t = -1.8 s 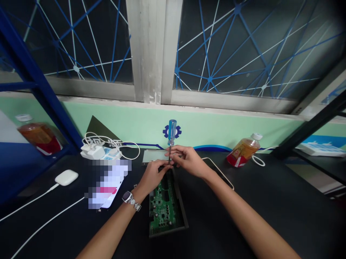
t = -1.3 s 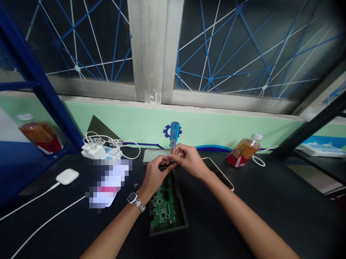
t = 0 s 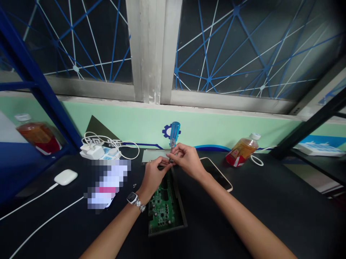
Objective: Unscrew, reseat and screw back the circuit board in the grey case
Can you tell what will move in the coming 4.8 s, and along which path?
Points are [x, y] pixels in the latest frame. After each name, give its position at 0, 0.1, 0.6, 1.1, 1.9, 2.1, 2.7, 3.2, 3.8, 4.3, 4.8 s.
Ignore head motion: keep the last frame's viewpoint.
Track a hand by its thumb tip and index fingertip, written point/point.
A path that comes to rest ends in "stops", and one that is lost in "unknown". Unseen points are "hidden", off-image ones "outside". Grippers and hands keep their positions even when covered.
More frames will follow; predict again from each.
left hand: [173, 165]/[171, 164] [172, 164]/[172, 164] [170, 164]/[175, 163] [173, 165]/[172, 165] [172, 163]/[176, 165] [172, 162]/[177, 164] [172, 163]/[178, 161] [171, 164]/[178, 161] [171, 165]/[176, 164] [169, 166]/[173, 164] [162, 168]/[166, 170]
right hand: [168, 155]/[172, 155] [168, 155]/[173, 155] [169, 155]/[167, 155] [166, 154]/[169, 157] [166, 154]/[170, 157] [171, 149]/[168, 148] [170, 147]/[176, 147] [172, 149]/[167, 145] [169, 149]/[171, 145] [169, 148]/[180, 151] [171, 144]/[183, 152]

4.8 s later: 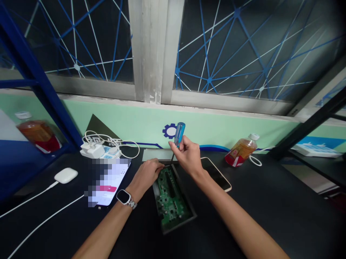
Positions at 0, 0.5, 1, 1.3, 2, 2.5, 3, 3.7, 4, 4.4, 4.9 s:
blue-handled screwdriver: [177, 142] [175, 140] [179, 141] [179, 141] [174, 149] [179, 146] [183, 144] [185, 143] [186, 143] [187, 142] [186, 140]
left hand: [162, 167]/[167, 169] [164, 167]/[170, 168] [163, 168]/[169, 169] [163, 168]/[168, 169] [136, 180]/[138, 181] [146, 174]/[146, 177] [154, 170]/[153, 173] [157, 173]/[156, 174] [157, 171]/[157, 173] [157, 170]/[157, 172] [160, 171]/[160, 173]
right hand: [172, 143]/[184, 151] [172, 145]/[174, 139] [172, 147]/[180, 146] [172, 146]/[180, 146] [165, 153]/[170, 151] [173, 147]/[177, 146] [176, 144]/[181, 144] [178, 143]/[183, 143] stops

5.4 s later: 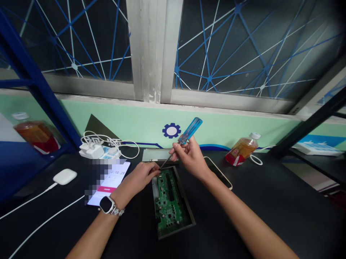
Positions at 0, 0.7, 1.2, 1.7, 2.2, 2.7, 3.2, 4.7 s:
blue-handled screwdriver: [183, 140] [165, 139] [162, 142] [163, 142] [164, 142] [165, 142] [166, 142] [163, 142]
left hand: [161, 171]/[160, 174] [157, 168]/[157, 172] [156, 170]/[156, 172] [160, 171]/[162, 170] [163, 165]/[166, 166] [166, 166]/[166, 162] [164, 165]/[166, 166] [165, 165]/[165, 162]
right hand: [175, 144]/[179, 142] [158, 147]/[162, 142] [156, 150]/[160, 146] [158, 150]/[162, 147] [157, 155]/[160, 151] [159, 155]/[160, 156] [156, 159]/[159, 152] [158, 154]/[160, 156]

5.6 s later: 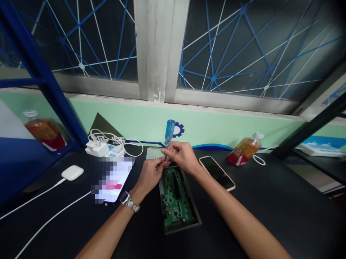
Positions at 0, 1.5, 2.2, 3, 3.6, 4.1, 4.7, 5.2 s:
blue-handled screwdriver: [168, 140] [168, 142] [222, 163] [210, 167] [188, 146] [184, 149] [192, 145] [196, 143]
grey case with green circuit board: [178, 199] [178, 199] [176, 211] [170, 200] stops
left hand: [168, 161]/[172, 161] [160, 168]/[162, 173] [185, 204]/[188, 183] [157, 175]/[146, 186] [137, 182]/[139, 182] [146, 178]/[146, 181] [159, 164]/[158, 163] [158, 162]/[158, 161]
right hand: [162, 151]/[167, 155] [165, 144]/[172, 146] [226, 155]/[223, 162] [205, 166]/[208, 167] [184, 143]/[189, 144] [179, 147]/[184, 148] [189, 141]/[193, 144] [192, 139]/[196, 142]

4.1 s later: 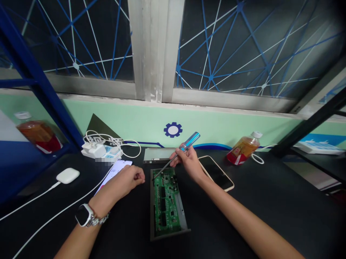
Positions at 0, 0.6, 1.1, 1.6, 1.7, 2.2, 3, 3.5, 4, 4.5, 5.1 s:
blue-handled screwdriver: [181, 150] [190, 145] [193, 144] [193, 142] [193, 141] [187, 129] [162, 142] [159, 142] [154, 141] [157, 142] [160, 142]
left hand: [144, 180]/[143, 183] [156, 165]/[156, 164] [155, 163]/[156, 162] [154, 162]/[154, 160] [154, 162]/[153, 160] [150, 159]/[150, 157] [156, 170]/[159, 170] [159, 169]/[159, 165] [157, 165]/[160, 163] [160, 165]/[157, 164] [158, 164]/[163, 165]
right hand: [176, 147]/[182, 148] [186, 141]/[191, 144] [189, 139]/[194, 142] [189, 139]/[193, 141] [189, 139]/[193, 140] [182, 127]/[188, 129] [156, 147]/[164, 147] [154, 148]/[162, 148] [154, 156]/[152, 153] [155, 154]/[156, 155] [155, 157]/[151, 156]

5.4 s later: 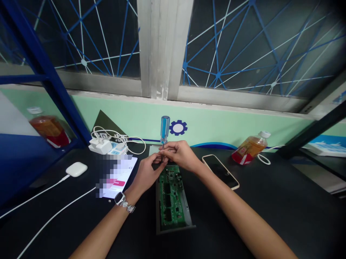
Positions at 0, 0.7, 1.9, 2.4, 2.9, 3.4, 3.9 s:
blue-handled screwdriver: [164, 138] [165, 139] [166, 138] [163, 139] [166, 139] [168, 138] [173, 139]
left hand: [167, 161]/[167, 159] [164, 161]/[168, 163] [166, 162]/[165, 159] [165, 160]/[167, 159] [165, 160]/[169, 159] [150, 179]/[153, 176] [150, 173]/[152, 173]
right hand: [161, 153]/[160, 154] [161, 153]/[157, 152] [161, 150]/[163, 153] [163, 144]/[159, 141] [163, 142]/[168, 142] [164, 141]/[171, 143] [166, 143]/[166, 144]

